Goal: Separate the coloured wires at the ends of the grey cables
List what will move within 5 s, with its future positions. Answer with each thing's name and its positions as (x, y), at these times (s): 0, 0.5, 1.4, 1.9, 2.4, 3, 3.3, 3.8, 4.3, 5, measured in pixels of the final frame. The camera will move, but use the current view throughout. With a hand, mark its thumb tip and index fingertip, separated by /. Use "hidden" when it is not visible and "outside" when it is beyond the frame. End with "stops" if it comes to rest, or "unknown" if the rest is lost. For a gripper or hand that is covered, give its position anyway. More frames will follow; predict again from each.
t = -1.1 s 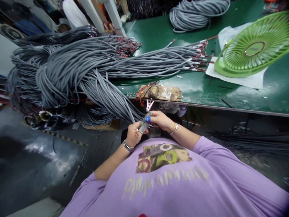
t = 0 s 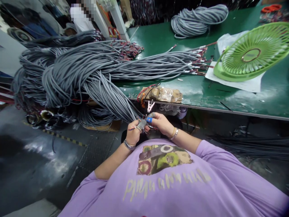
left hand: (145, 121)/(147, 127) (145, 121)/(146, 127) (146, 122)/(147, 127) (147, 119)/(146, 126) (150, 115)/(150, 121) (149, 115)/(149, 121) (151, 117)/(150, 122) (150, 118)/(149, 125) (150, 115)/(150, 122) (147, 117)/(149, 122)
right hand: (147, 120)/(149, 120) (145, 119)/(149, 120) (149, 117)/(152, 118) (153, 101)/(149, 110) (154, 98)/(149, 107) (153, 97)/(149, 104) (153, 97)/(148, 105) (153, 99)/(147, 105) (154, 98)/(148, 106) (153, 101)/(148, 106)

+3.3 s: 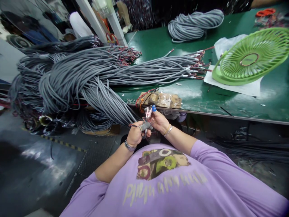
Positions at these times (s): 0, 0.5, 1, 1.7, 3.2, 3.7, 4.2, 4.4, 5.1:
left hand: (150, 124)/(149, 129) (149, 126)/(148, 132) (149, 122)/(149, 129) (146, 124)/(148, 129) (145, 123)/(147, 127) (147, 124)/(149, 129) (144, 128)/(147, 132) (146, 130)/(148, 133) (147, 128)/(149, 132)
right hand: (152, 103)/(147, 111) (152, 105)/(146, 111) (153, 105)/(147, 112) (152, 108)/(147, 112) (153, 108)/(149, 115) (151, 105)/(148, 112) (154, 110)/(148, 119) (148, 124)/(149, 124) (148, 124)/(150, 125)

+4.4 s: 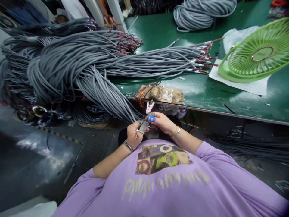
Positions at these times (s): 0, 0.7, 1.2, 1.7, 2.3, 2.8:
left hand: (146, 125)/(147, 128) (147, 123)/(149, 128) (145, 118)/(147, 122) (147, 118)/(149, 124) (144, 117)/(146, 122) (145, 115)/(146, 122)
right hand: (149, 119)/(149, 119) (148, 119)/(150, 121) (151, 104)/(151, 111) (153, 99)/(147, 107) (154, 103)/(150, 109) (152, 98)/(147, 105)

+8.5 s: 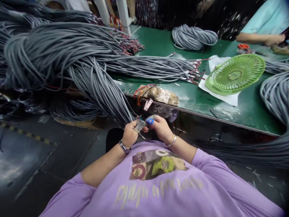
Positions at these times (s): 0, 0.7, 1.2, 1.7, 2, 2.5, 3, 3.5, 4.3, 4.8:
bunch of grey cables with coloured wire ends: (103, 90) (104, 91) (106, 91) (107, 90) (107, 89) (106, 89) (107, 88) (100, 90) (105, 84) (106, 82)
left hand: (145, 123)/(146, 128) (144, 126)/(142, 131) (143, 122)/(143, 128) (142, 121)/(143, 127) (143, 122)/(143, 128) (141, 121)/(142, 125) (140, 120)/(141, 123) (141, 118)/(141, 123) (143, 116)/(142, 123) (145, 114)/(144, 121)
right hand: (147, 120)/(149, 123) (140, 121)/(142, 121) (143, 118)/(145, 120) (144, 118)/(146, 121) (143, 118)/(144, 120) (143, 118)/(144, 120) (145, 118)/(145, 119) (143, 119)/(146, 121) (154, 99)/(147, 108) (151, 96)/(144, 103)

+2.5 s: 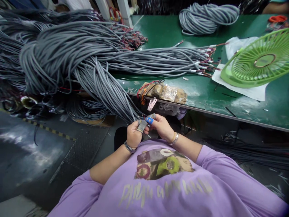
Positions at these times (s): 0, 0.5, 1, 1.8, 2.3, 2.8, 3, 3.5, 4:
bunch of grey cables with coloured wire ends: (107, 90) (108, 90) (102, 91) (105, 85) stops
left hand: (145, 122)/(147, 126) (144, 121)/(145, 124) (145, 120)/(146, 124) (147, 117)/(146, 124) (149, 116)/(148, 122) (151, 117)/(149, 124) (151, 119)/(148, 125) (148, 114)/(146, 120) (150, 115)/(147, 122)
right hand: (147, 119)/(148, 121) (149, 119)/(149, 119) (147, 121)/(151, 122) (158, 98)/(151, 107) (155, 94)/(148, 103) (159, 94)/(149, 105) (157, 95)/(149, 104) (156, 95)/(148, 105) (160, 94)/(149, 103)

